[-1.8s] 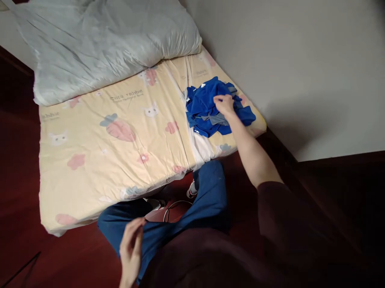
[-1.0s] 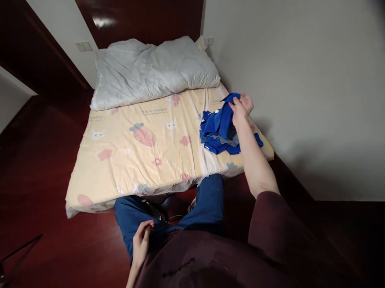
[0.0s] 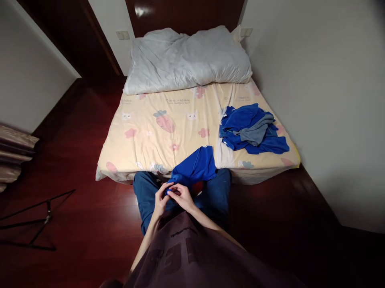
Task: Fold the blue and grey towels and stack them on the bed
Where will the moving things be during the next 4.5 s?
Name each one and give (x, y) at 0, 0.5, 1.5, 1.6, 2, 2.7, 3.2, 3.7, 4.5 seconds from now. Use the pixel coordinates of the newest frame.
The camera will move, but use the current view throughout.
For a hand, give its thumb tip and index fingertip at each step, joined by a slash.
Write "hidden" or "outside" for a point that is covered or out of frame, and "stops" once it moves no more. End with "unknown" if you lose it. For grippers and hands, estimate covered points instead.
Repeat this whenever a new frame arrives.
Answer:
blue towel: (194, 168) (175, 179) (152, 200) (155, 204) (161, 203) (151, 193) (149, 183) (166, 180) (166, 143)
left hand: (172, 192)/(173, 184) (141, 194)/(134, 193) (134, 199)/(135, 185) (152, 209)/(156, 195) (152, 193)/(161, 190) (106, 192)/(112, 186) (93, 183)/(95, 177) (111, 171)/(111, 169) (91, 145)/(96, 141)
right hand: (169, 192)/(170, 189) (183, 185)/(183, 177) (168, 209)/(157, 205) (166, 209)/(156, 208) (170, 210)/(168, 201) (185, 207)/(184, 207) (212, 177)/(209, 176) (223, 171)/(221, 170) (240, 137)/(234, 137)

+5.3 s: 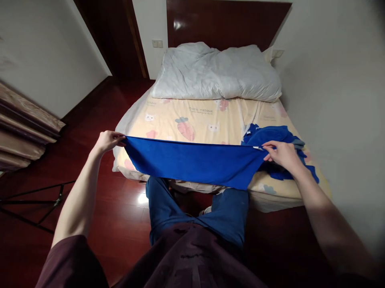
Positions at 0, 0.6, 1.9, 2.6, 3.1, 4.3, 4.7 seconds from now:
blue towel: (192, 162) (182, 124) (182, 150) (182, 151) (181, 151) (182, 153) (185, 155)
left hand: (125, 138)/(126, 138) (123, 121)/(124, 119) (155, 152)/(153, 145) (164, 151)/(161, 145) (152, 152)/(146, 147) (163, 138)/(158, 133) (155, 135)/(150, 131)
right hand: (263, 147)/(260, 148) (242, 132)/(240, 129) (196, 154)/(196, 148) (185, 153)/(188, 147) (215, 156)/(220, 152) (196, 141)/(198, 136) (220, 143)/(224, 138)

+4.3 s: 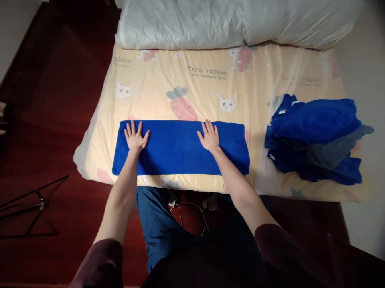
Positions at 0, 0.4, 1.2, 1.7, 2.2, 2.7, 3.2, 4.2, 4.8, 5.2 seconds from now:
left hand: (150, 131)/(141, 122) (136, 125)/(127, 117) (127, 167)/(116, 158) (182, 220)/(183, 211) (188, 183)/(189, 179) (185, 176)/(186, 173) (189, 171)/(188, 173) (185, 174)/(187, 177) (184, 175)/(186, 180) (166, 184)/(165, 184)
right hand: (199, 131)/(203, 122) (235, 131)/(240, 121) (240, 169)/(246, 158) (242, 207)/(246, 193) (238, 214)/(239, 199) (226, 190)/(218, 185) (186, 129)/(183, 124) (182, 118)/(181, 115) (180, 116)/(182, 114) (197, 88)/(202, 87)

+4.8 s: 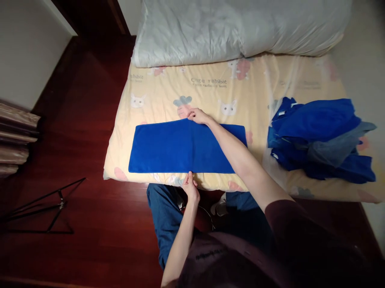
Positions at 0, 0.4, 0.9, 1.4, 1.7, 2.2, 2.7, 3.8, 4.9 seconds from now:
blue towel: (189, 146) (192, 146) (220, 134) (249, 180) (247, 208) (226, 150) (212, 155) (209, 162) (206, 160)
left hand: (191, 171)/(193, 177) (176, 173)/(174, 176) (129, 87)/(123, 93) (180, 181)/(169, 163) (182, 203)/(174, 183) (200, 114)/(187, 117) (184, 177)/(182, 179) (186, 188)/(182, 188) (187, 133)/(186, 129)
right hand: (186, 120)/(188, 119) (200, 96)/(204, 95) outside/(350, 49) outside/(384, 162) outside/(367, 187) (314, 115)/(319, 113) (244, 178)/(251, 177) (240, 188)/(238, 183) (223, 128)/(224, 130)

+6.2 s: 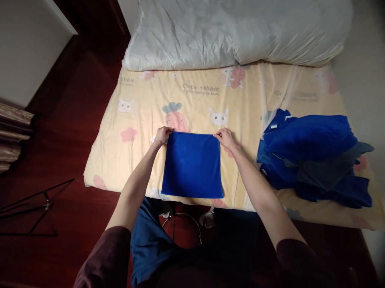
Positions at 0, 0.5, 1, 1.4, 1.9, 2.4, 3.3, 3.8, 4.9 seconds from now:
blue towel: (192, 164) (193, 164) (195, 157) (195, 155) (194, 160) (194, 160) (193, 162) (192, 173) (193, 167)
left hand: (171, 133)/(174, 134) (172, 134)/(172, 132) (190, 136)/(186, 127) (191, 157)/(191, 146) (175, 183)/(171, 171) (152, 203)/(153, 194) (162, 187)/(161, 191) (165, 204)/(166, 196) (164, 191)/(166, 188)
right hand: (211, 134)/(214, 137) (214, 135)/(217, 134) (202, 138)/(204, 129) (194, 162)/(195, 150) (211, 185)/(215, 172) (229, 205)/(227, 197) (218, 192)/(221, 197) (217, 211)/(217, 200) (223, 201)/(217, 193)

